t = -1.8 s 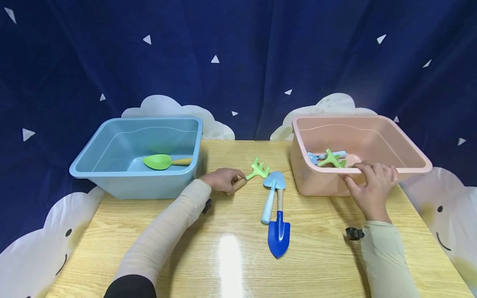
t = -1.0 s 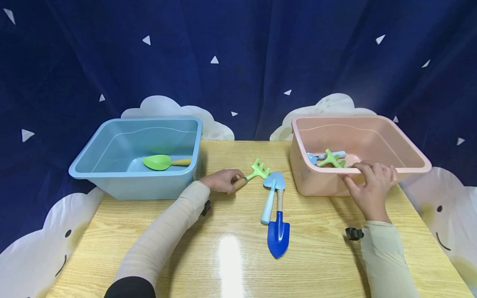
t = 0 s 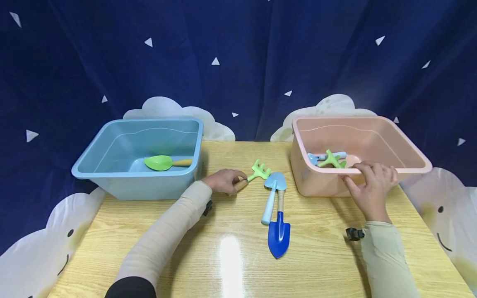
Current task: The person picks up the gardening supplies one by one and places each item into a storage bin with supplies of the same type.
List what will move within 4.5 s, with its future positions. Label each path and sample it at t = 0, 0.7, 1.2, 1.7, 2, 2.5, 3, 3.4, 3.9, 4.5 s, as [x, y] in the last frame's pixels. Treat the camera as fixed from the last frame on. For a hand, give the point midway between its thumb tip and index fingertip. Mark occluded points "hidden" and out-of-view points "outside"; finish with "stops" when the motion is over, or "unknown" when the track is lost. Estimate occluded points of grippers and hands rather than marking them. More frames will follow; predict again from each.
green toy rake with wooden handle: [252, 176] [252, 174] [255, 155] [269, 144] [273, 136] [278, 124] [296, 123] [314, 122] [331, 121] [336, 125]
left hand: [243, 185] [243, 184] [248, 169] [263, 159] [267, 151] [272, 139] [286, 137] [303, 135] [319, 133] [327, 137]

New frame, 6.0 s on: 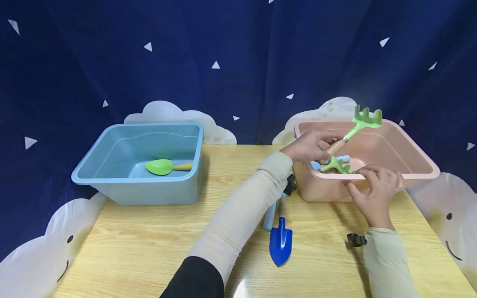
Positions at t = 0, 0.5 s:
green toy rake with wooden handle: [351, 133] [343, 154]

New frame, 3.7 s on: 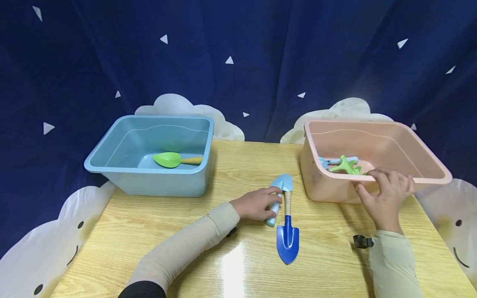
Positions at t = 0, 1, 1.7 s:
left hand: [281, 209] [259, 179] [205, 160]
right hand: [363, 178] [367, 174] [342, 162]

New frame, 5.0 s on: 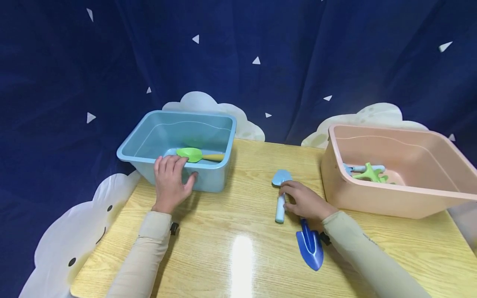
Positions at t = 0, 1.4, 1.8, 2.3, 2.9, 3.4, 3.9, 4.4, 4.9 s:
light blue toy shovel: [281, 195] [267, 180] [268, 178] [268, 178] [267, 177] [268, 176] [271, 167] [267, 154] [262, 141]
right hand: [283, 199] [270, 185] [275, 183] [274, 183] [274, 183] [275, 181] [277, 173] [274, 162] [271, 150]

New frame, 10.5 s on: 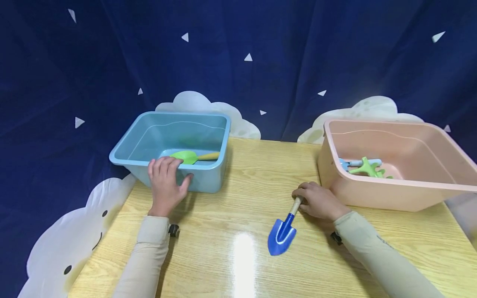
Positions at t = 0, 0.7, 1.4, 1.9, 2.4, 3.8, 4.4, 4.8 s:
dark blue shovel with wooden handle: [286, 225] [275, 189] [275, 189] [265, 186] [259, 185] [253, 182] [254, 182] [254, 178]
right hand: [298, 201] [296, 203] [284, 194] [280, 192] [275, 191] [271, 184] stops

